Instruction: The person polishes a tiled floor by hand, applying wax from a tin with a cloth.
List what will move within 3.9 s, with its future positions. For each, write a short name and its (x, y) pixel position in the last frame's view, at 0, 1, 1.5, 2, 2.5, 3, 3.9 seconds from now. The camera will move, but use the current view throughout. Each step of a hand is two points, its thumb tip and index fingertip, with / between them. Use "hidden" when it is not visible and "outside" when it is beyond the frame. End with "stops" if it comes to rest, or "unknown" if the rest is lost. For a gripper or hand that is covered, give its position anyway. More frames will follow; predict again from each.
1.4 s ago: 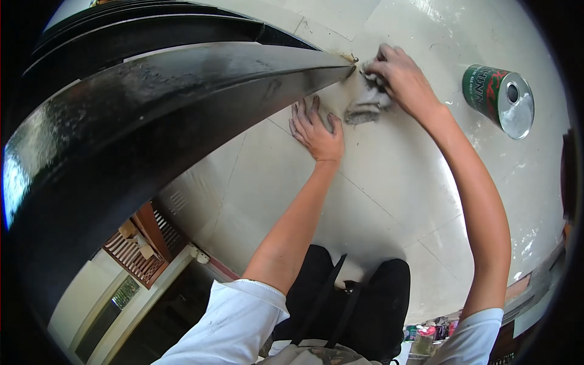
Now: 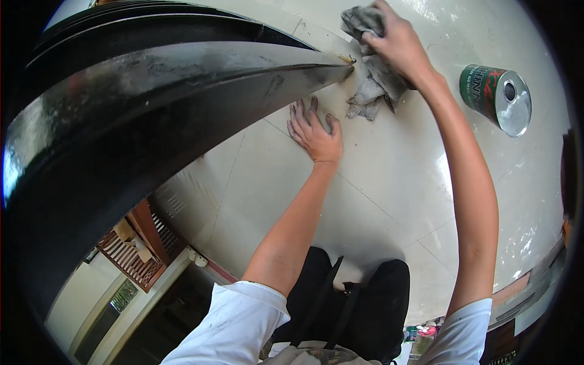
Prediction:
stained gray cloth: (376, 73) (374, 89) (377, 96) (370, 93) (372, 96) (412, 181) (402, 209)
right hand: (365, 33)/(370, 18) (365, 54)/(351, 49) (379, 67)/(360, 58) (358, 56)/(350, 54) (374, 68)/(361, 60) (420, 191)/(425, 174) (399, 209)/(402, 200)

